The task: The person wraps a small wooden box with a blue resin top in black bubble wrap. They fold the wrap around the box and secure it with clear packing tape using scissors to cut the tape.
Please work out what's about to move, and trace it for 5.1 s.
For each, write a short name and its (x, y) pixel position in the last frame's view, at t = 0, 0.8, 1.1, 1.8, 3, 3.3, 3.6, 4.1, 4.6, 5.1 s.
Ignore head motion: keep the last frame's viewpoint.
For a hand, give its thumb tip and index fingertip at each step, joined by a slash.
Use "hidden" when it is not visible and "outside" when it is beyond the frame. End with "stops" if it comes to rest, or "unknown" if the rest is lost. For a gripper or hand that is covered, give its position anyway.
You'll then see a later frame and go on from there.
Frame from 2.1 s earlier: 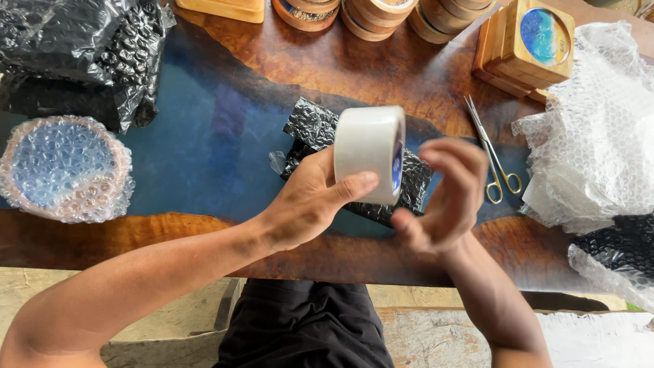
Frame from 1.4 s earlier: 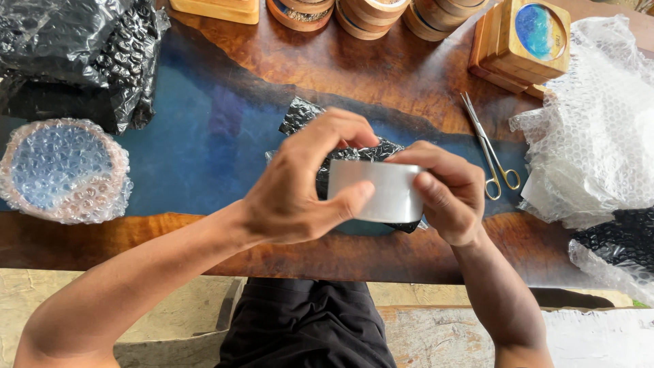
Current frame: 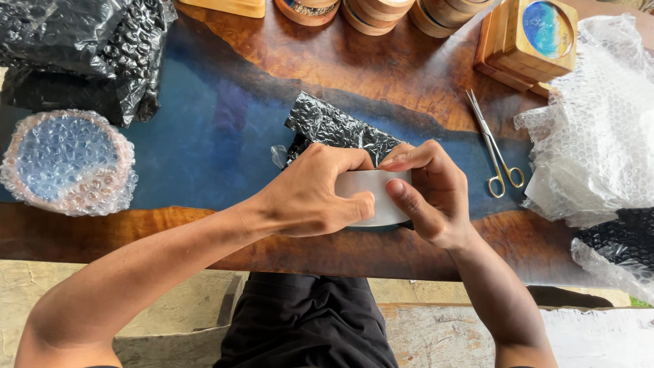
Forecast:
roll of clear packing tape: (374, 197) (373, 190) (403, 154) (397, 152) (396, 149) (391, 151) (388, 153) (399, 141) (409, 136) (408, 137)
left hand: (363, 200)/(374, 197) (362, 187)/(375, 164) (375, 168)/(366, 167) (344, 159)/(344, 162) (361, 142)/(350, 159) (342, 148)/(344, 157) (343, 155)/(338, 157) (344, 139)/(345, 147) (372, 146)/(376, 133) (368, 138)/(371, 137)
right hand: (392, 181)/(390, 168) (404, 185)/(404, 169) (406, 179)/(425, 168) (376, 181)/(393, 176) (376, 174)/(394, 167) (373, 178)/(389, 173) (373, 178)/(391, 173) (369, 166)/(383, 156) (374, 161)/(389, 150) (374, 162)/(387, 149)

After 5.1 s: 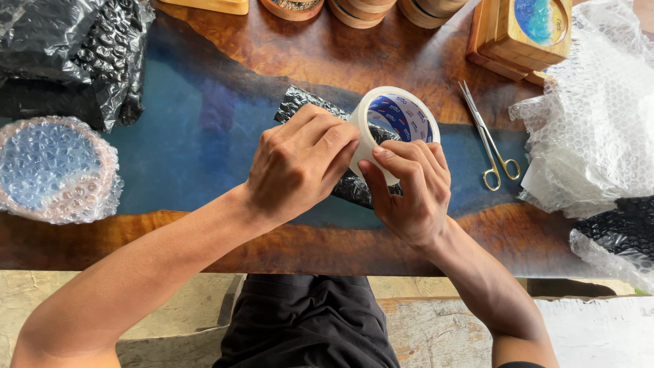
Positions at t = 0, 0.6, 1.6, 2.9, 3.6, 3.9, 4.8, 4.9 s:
roll of clear packing tape: (394, 133) (393, 135) (396, 144) (404, 138) (412, 147) (413, 138) (410, 64) (410, 65)
gold-handled scissors: (488, 140) (488, 140) (488, 140) (488, 140) (488, 140) (488, 140) (488, 140) (514, 134)
left hand: (354, 136)/(357, 135) (348, 135)/(344, 144) (351, 131)/(355, 127) (351, 134)/(349, 125) (352, 134)/(349, 133) (349, 134)/(345, 125) (382, 69)/(375, 65) (377, 69)/(370, 64)
right hand: (361, 159)/(374, 146) (370, 165)/(381, 153) (408, 156)/(424, 140) (411, 159)/(425, 145) (447, 150)/(458, 134) (458, 135)/(463, 111) (488, 162)/(508, 144) (493, 169)/(505, 156)

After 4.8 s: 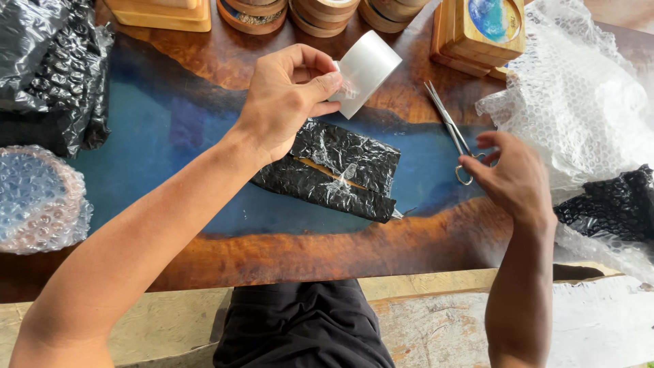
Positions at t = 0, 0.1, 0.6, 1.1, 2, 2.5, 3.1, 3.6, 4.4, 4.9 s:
roll of clear packing tape: (367, 72) (367, 72) (358, 77) (360, 79) (359, 79) (359, 76) (357, 78) (402, 39) stops
gold-handled scissors: (455, 133) (455, 133) (457, 133) (462, 133) (380, 162) (350, 142) (348, 135) (366, 137) (452, 148) (451, 139)
cut piece of clear tape: hidden hidden hidden hidden hidden hidden hidden (303, 83) (292, 64) (253, 75)
left hand: (341, 78)/(334, 74) (337, 78)/(329, 74) (315, 75)/(306, 73) (318, 78)/(308, 76) (310, 76)/(303, 73) (308, 74)/(303, 75) (304, 72)/(300, 72) (300, 74)/(297, 75) (291, 59)/(283, 56) (253, 84)/(249, 84)
right hand: (458, 159)/(476, 140) (464, 165)/(475, 151) (471, 169)/(471, 158) (475, 166)/(473, 158) (416, 226)/(382, 230) (363, 170)/(351, 189) (347, 165)/(375, 192) (381, 166)/(362, 193) (446, 185)/(469, 177) (473, 167)/(484, 159)

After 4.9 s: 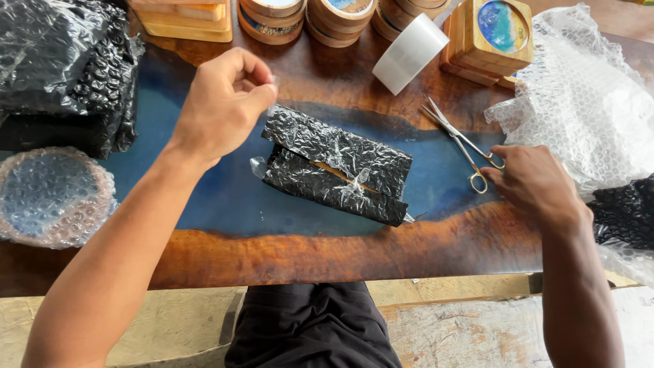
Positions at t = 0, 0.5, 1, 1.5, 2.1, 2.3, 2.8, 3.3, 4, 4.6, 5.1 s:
box wrapped in black bubble wrap: (337, 166) (334, 166) (340, 171) (345, 171) (358, 166) (355, 175) (358, 170) (372, 175) (390, 173) stops
cut piece of clear tape: (274, 82) (279, 140) (304, 136) (321, 156) (287, 168) (281, 180) (299, 137) hidden hidden (401, 177) (400, 164)
left hand: (273, 90)/(270, 90) (282, 131)/(282, 126) (306, 135)/(307, 128) (319, 154)/(321, 152) (284, 168)/(290, 162) (281, 177)/(277, 175) (292, 140)/(310, 129) (318, 150)/(320, 153) (350, 212)/(388, 194) (368, 193)/(403, 170) (362, 203)/(403, 169)
right hand: (483, 172)/(493, 164) (308, 191)/(306, 155) (318, 164)/(307, 151) (309, 202)/(334, 118) (331, 219)/(329, 179) (356, 233)/(363, 179) (351, 220)/(347, 202) (386, 220)/(381, 211) (398, 222)/(401, 200) (398, 211)/(392, 202) (397, 207)/(391, 202)

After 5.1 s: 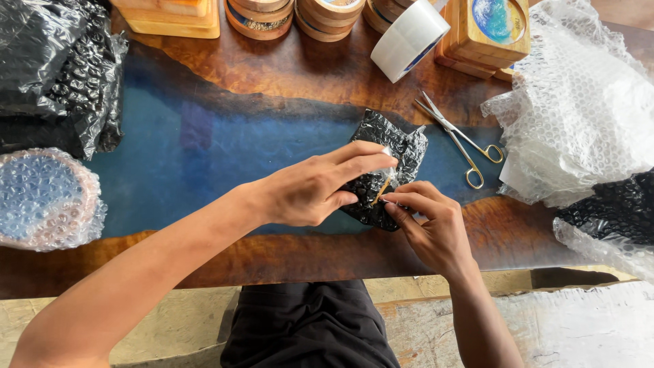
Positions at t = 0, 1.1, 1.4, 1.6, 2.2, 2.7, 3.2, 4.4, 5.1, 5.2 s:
box wrapped in black bubble wrap: (382, 170) (381, 167) (374, 168) (371, 168) (369, 169) (372, 171) (369, 174) (369, 180) (363, 181) (360, 183)
cut piece of clear tape: (389, 160) hidden hidden hidden hidden hidden hidden hidden (366, 133) (362, 136)
left hand: (352, 201)/(392, 167) (361, 192)/(400, 193) (369, 202)/(394, 198) (373, 203)/(392, 199) (357, 195)/(399, 187) (363, 204)/(397, 170) (361, 207)/(393, 163) (360, 203)/(376, 140) (359, 167)/(376, 135) (350, 150)/(370, 143)
right hand: (388, 205)/(382, 199) (388, 195)/(391, 200) (375, 205)/(384, 217) (385, 209)/(383, 207) (394, 151)/(403, 145) (394, 155)/(400, 152) (381, 146)/(390, 113) (344, 212)/(367, 149) (347, 190)/(383, 149) (346, 189)/(383, 149)

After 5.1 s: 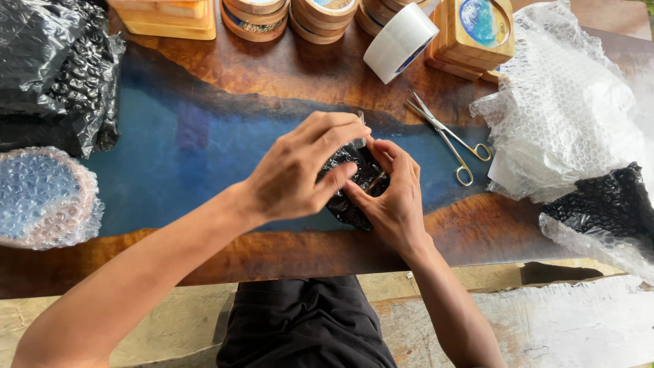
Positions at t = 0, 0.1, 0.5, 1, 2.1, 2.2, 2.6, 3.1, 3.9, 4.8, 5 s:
cut piece of clear tape: (360, 131) (356, 133) (372, 122) (381, 130) (363, 148) (364, 148) (366, 146) hidden hidden hidden hidden
left hand: (353, 164)/(370, 132) (345, 147)/(364, 140) (361, 125)/(371, 133) (372, 126)/(380, 116) (351, 161)/(366, 150) (348, 159)/(364, 149) (350, 158)/(355, 156) (350, 160)/(360, 135) (353, 159)/(362, 146) (357, 154)/(374, 135) (356, 150)/(378, 127)
right hand: (342, 188)/(376, 148) (341, 186)/(376, 147) (339, 187)/(377, 148) (341, 186)/(380, 145) (341, 181)/(372, 141) (340, 180)/(371, 142) (340, 179)/(364, 151) (344, 181)/(357, 151) (347, 182)/(363, 163) (394, 157)/(392, 147) (409, 154)/(407, 140)

